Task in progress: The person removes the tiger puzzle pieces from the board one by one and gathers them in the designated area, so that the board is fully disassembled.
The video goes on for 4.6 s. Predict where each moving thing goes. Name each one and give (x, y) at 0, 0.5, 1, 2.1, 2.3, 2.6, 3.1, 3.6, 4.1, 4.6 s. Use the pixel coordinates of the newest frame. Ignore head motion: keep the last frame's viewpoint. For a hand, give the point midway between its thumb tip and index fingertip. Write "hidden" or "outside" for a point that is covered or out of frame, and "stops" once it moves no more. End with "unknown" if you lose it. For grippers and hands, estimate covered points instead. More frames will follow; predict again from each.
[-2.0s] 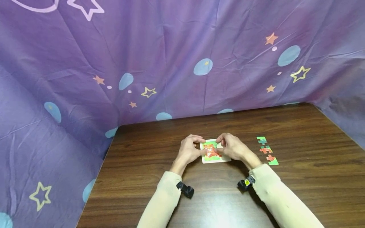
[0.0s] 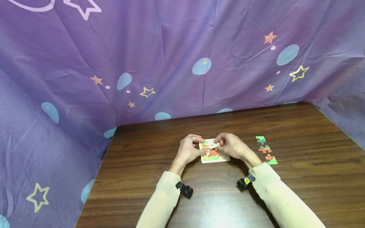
green puzzle piece with orange tab: (212, 144) (211, 142) (211, 142) (212, 143) (212, 145) (212, 144) (215, 139) (233, 129) (246, 131) (247, 138)
right hand: (219, 146) (219, 143) (218, 142) (217, 144) (217, 144) (217, 145) (220, 140) (239, 129) (252, 131) (252, 138)

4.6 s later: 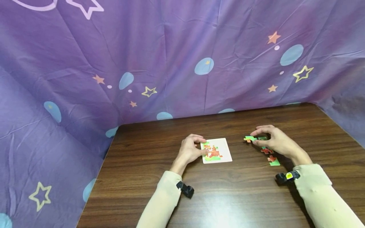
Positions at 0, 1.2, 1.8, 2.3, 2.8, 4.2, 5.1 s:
right hand: (255, 139) (254, 140) (254, 140) (253, 139) (246, 125) (220, 150) (221, 149)

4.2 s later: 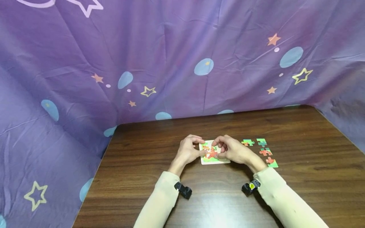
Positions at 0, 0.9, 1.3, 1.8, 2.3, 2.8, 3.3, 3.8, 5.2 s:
orange tiger body puzzle piece: (213, 152) (213, 151) (214, 150) (224, 136) (242, 133) (253, 141) (252, 150) stops
right hand: (218, 151) (219, 150) (220, 149) (230, 137) (248, 133) (259, 140) (258, 148) (257, 151) (257, 144)

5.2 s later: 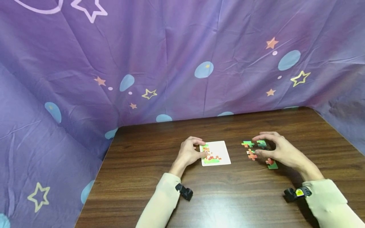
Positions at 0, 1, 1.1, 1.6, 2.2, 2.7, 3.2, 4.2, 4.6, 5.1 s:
orange and green edge puzzle piece: (214, 160) (214, 160) (214, 160) (215, 160) (215, 159) (215, 159) (215, 159) (247, 143) (259, 148) (258, 160)
right hand: (257, 145) (222, 153) (222, 157) (222, 159) (222, 160) (222, 159) (221, 158) (252, 142) (264, 147) (262, 158)

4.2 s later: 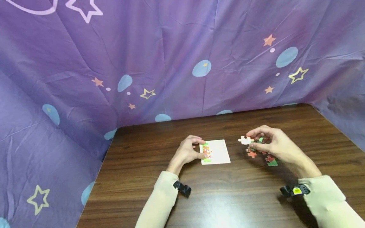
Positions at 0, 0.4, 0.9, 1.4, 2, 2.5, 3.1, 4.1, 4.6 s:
orange and green edge puzzle piece: (246, 141) (258, 146) (257, 158) (255, 161) stops
right hand: (251, 139) (263, 144) (262, 156) (261, 159) (261, 161) (261, 160) (260, 142) (228, 140) (215, 145)

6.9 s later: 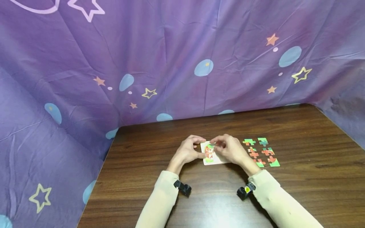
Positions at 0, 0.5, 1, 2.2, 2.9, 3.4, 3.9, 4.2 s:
green and orange corner puzzle piece: (210, 147) (212, 148) (214, 149) (244, 132) (237, 140) (236, 142) stops
right hand: (217, 145) (219, 147) (221, 148) (250, 132) (244, 140) stops

